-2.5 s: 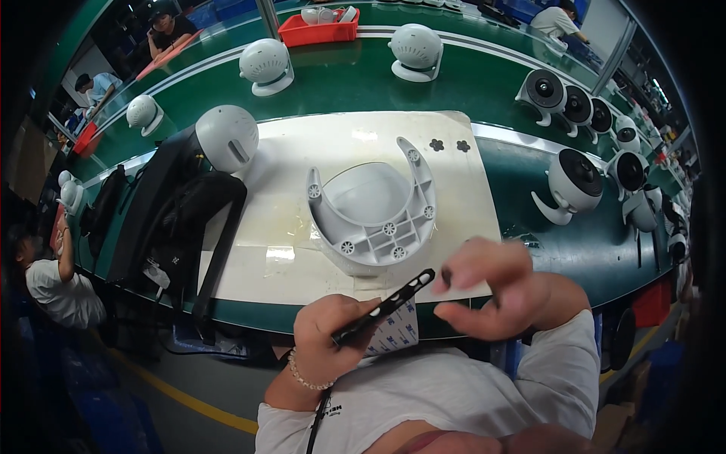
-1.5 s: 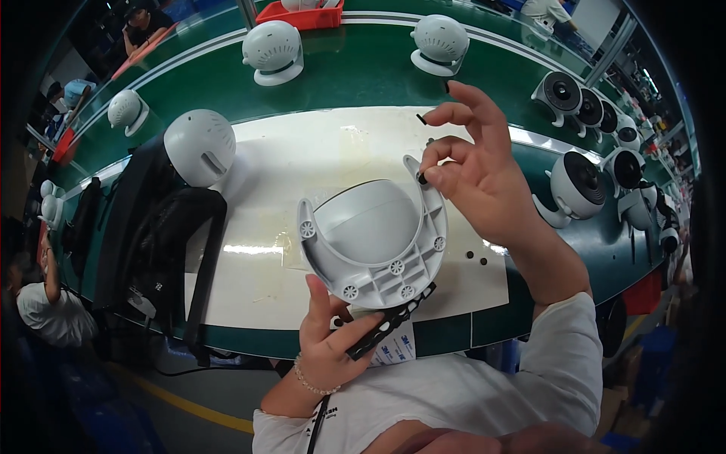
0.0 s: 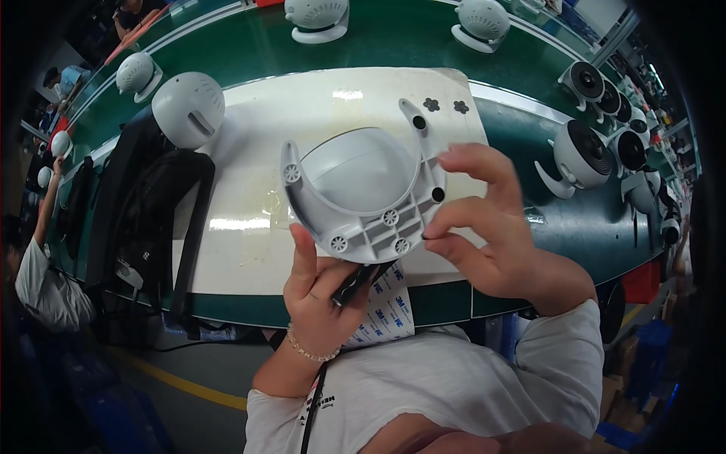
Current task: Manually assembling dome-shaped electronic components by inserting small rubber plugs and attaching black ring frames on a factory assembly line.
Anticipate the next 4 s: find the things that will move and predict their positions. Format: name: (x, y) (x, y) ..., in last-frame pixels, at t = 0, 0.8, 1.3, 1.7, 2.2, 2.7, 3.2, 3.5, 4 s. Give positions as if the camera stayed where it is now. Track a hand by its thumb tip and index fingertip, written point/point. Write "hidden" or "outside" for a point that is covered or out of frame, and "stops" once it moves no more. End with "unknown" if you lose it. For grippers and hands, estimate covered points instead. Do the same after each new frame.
white dome fan with crescent base: (316, 15) (316, 15) (316, 15) (316, 15) (467, 33) (535, 112) stops
black adhesive pad sheet with white backing: (369, 286) (368, 289) (366, 287) (362, 302) (358, 289) (344, 306) (394, 303) (393, 311) (395, 304)
small black rubber pad: (425, 236) (401, 250) stops
left hand: (360, 275)/(356, 266) (357, 276)/(361, 261) (361, 275)/(361, 264) (357, 302)/(354, 283) (349, 288)/(340, 272) (334, 313)/(304, 298) (379, 311)/(371, 298) (373, 316)/(384, 298) (374, 312)/(386, 291)
right hand: (436, 241)/(438, 229) (415, 256)/(417, 240) (449, 213)/(452, 188) (370, 57)/(369, 45) (446, 89)/(451, 79) (476, 213)/(474, 179) (433, 307)/(421, 282) (435, 301)/(423, 286) (437, 287)/(435, 281)

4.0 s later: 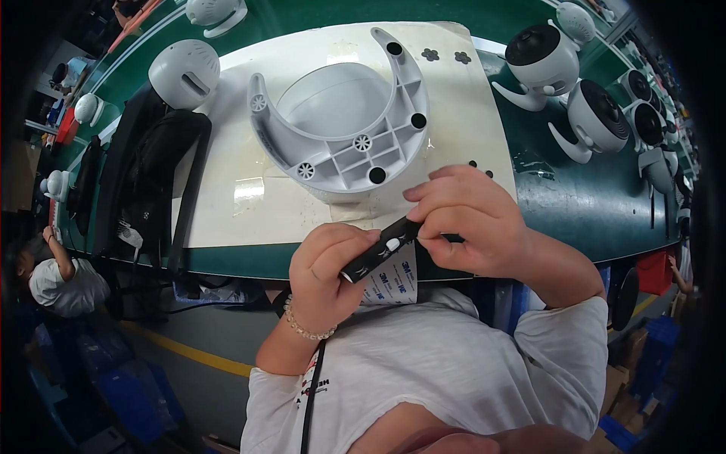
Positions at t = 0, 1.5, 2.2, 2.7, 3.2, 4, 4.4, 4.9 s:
white dome fan with crescent base: (338, 119) (338, 119) (338, 119) (341, 120) (358, 123) (375, 126) (375, 137) (374, 145)
black adhesive pad sheet with white backing: (385, 252) (385, 250) (389, 246) (378, 232) (376, 222) (374, 221) (379, 226) (382, 224)
left hand: (363, 262)/(372, 235) (372, 259)/(372, 240) (370, 261)/(373, 242) (356, 242)/(361, 218) (356, 235)/(354, 211) (357, 223)/(350, 205) (364, 226)/(356, 211) (365, 227)/(359, 213)
right hand: (428, 233)/(424, 224) (417, 247)/(419, 244) (400, 303)/(399, 286) (348, 172)/(289, 105) (375, 190)/(325, 170) (420, 173)/(380, 118) (299, 102)/(299, 90) (312, 122)/(288, 103)

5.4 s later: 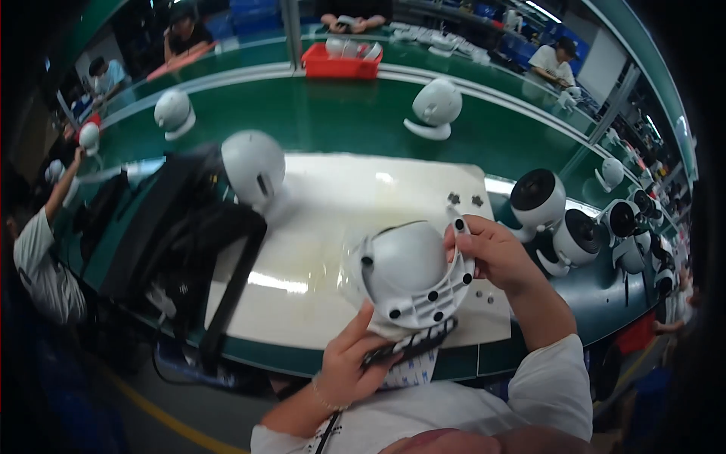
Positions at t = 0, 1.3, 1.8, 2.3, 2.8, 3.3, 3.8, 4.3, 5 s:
white dome fan with crescent base: (411, 270) (418, 110) stops
white dome fan with crescent base: (434, 107) (448, 142) (398, 258) (410, 275) stops
black adhesive pad sheet with white backing: (410, 346) (376, 346) (393, 352) (404, 356) (402, 359) (400, 362) (399, 365) (403, 374) (416, 374)
left hand: (389, 356)/(385, 343) (363, 347)/(360, 330) (377, 358)/(373, 343) (389, 363)/(384, 350) (391, 371)/(391, 364) (344, 347)/(338, 345) (392, 368)/(392, 354) (396, 373)/(400, 360) (400, 378)/(405, 365)
right hand: (454, 230)/(441, 235) (461, 117)/(462, 125) (450, 203)/(428, 212) (462, 225)/(439, 224) (415, 392)/(409, 384) (409, 402)/(410, 398) (424, 375)/(432, 368) (422, 386)/(427, 391) (432, 370)/(427, 323)

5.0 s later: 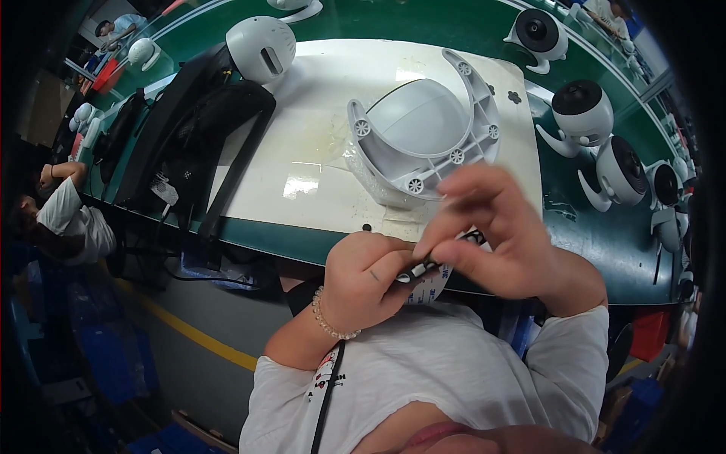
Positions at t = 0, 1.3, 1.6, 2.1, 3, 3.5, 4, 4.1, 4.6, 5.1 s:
white dome fan with crescent base: (423, 133) (423, 133) (423, 133) (423, 134) (425, 147) (422, 139) (422, 130) stops
black adhesive pad sheet with white backing: (427, 270) (420, 249) (415, 245) (427, 238) (426, 238) (424, 238) (423, 234) (423, 233) (418, 234) (420, 259)
small black rubber pad: hidden (422, 220) (495, 134) (465, 75) (462, 68) stops
small black rubber pad: hidden (446, 178) hidden hidden (503, 125) (492, 137) (493, 129) stops
small black rubber pad: hidden (486, 166) (499, 96) (501, 15) (548, 64) (515, 108) (475, 159) (459, 159) (457, 156) (456, 153)
left hand: (409, 273)/(413, 254) (410, 260)/(393, 251) (401, 256)/(387, 238) (409, 241)/(400, 224) (407, 237)/(396, 220) (402, 234)/(385, 218) (401, 231)/(384, 216) (401, 231)/(384, 217) (400, 232)/(382, 220) (414, 269)/(412, 246)
right hand: (442, 257)/(438, 184) (443, 241)/(485, 169) (497, 156)/(567, 60) (480, 88)/(503, 7) (506, 140)/(509, 118) (503, 152)/(502, 133) (483, 172)/(485, 157) (466, 173)/(467, 163) (471, 200)/(475, 157) (451, 264)/(441, 240)

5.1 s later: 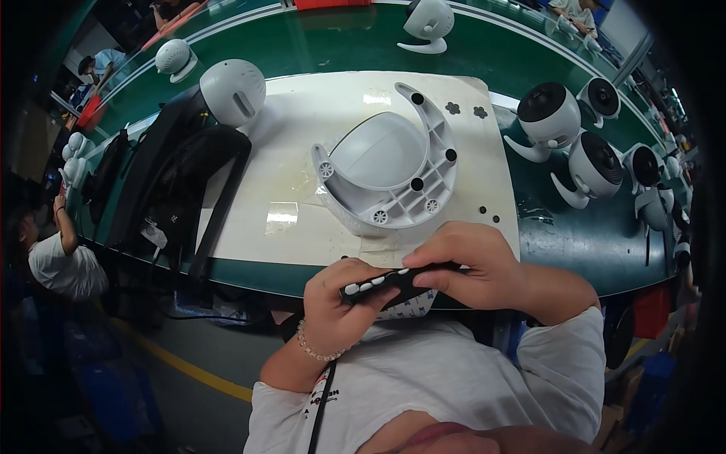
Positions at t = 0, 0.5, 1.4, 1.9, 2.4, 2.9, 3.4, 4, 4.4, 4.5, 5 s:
white dome fan with crescent base: (386, 165) (386, 165) (386, 165) (390, 163) (382, 162) (389, 170) (398, 169) (397, 169) (401, 167) (402, 168) (430, 109)
black adhesive pad sheet with white backing: (397, 285) (388, 292) (403, 273) (405, 251) (390, 256) (391, 254) (389, 252) (393, 252) (393, 252) (392, 253) (398, 244)
left hand: (393, 294)/(387, 273) (397, 289)/(389, 277) (392, 273)/(371, 261) (391, 246)/(379, 231) (392, 244)/(381, 230) (392, 242)/(374, 230) (389, 241)/(373, 229) (394, 242)/(378, 232) (394, 243)/(378, 232) (393, 242)/(377, 231) (388, 249)/(373, 238)
right hand: (425, 287)/(412, 265) (426, 290)/(412, 283) (458, 215)/(482, 161) (450, 237)/(435, 233) (408, 226)/(395, 175) (409, 248)/(396, 239) (429, 240)/(399, 233) (357, 178)/(356, 169) (366, 198)/(356, 169) (376, 207)/(365, 158) (465, 55)/(448, 68)

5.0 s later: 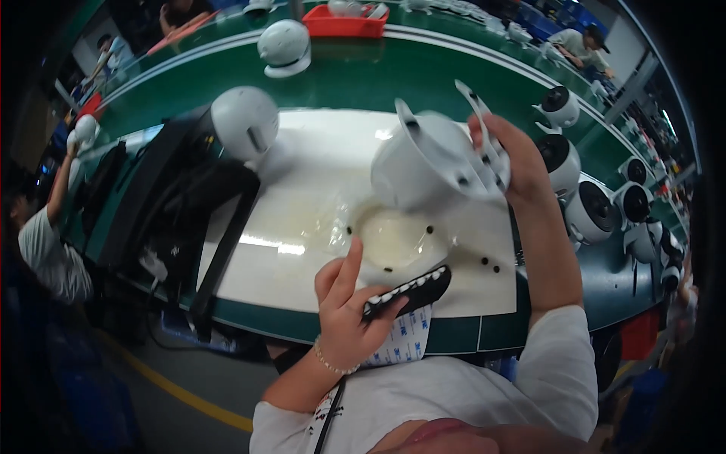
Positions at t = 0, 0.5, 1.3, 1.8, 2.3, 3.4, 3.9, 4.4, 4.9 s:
white dome fan with crescent base: (437, 157) (550, 84) (550, 84) (550, 84) (530, 79) (513, 91) (522, 105) (551, 114) (551, 114)
white dome fan with crescent base: (284, 47) (284, 47) (284, 47) (284, 47) (284, 47) (284, 47) (284, 47) (419, 55) (451, 117)
black adhesive pad sheet with white backing: (407, 295) (400, 304) (378, 300) (378, 305) (388, 298) (395, 297) (397, 297) (376, 320) (368, 318)
left hand: (397, 299)/(384, 289) (387, 312)/(381, 298) (376, 293)/(326, 243) (373, 293)/(338, 260) (386, 285)/(352, 260) (389, 285)/(367, 285) (389, 288)/(367, 285) (363, 314)/(355, 300) (356, 313)/(350, 297)
right hand: (483, 114)/(465, 125) (445, 117)/(442, 109) (542, 154)/(553, 149) (501, 74)/(520, 65) (520, 89)/(538, 78) (520, 97)/(528, 68) (533, 77)/(542, 73) (388, 82)/(400, 71) (496, 83)/(479, 93)

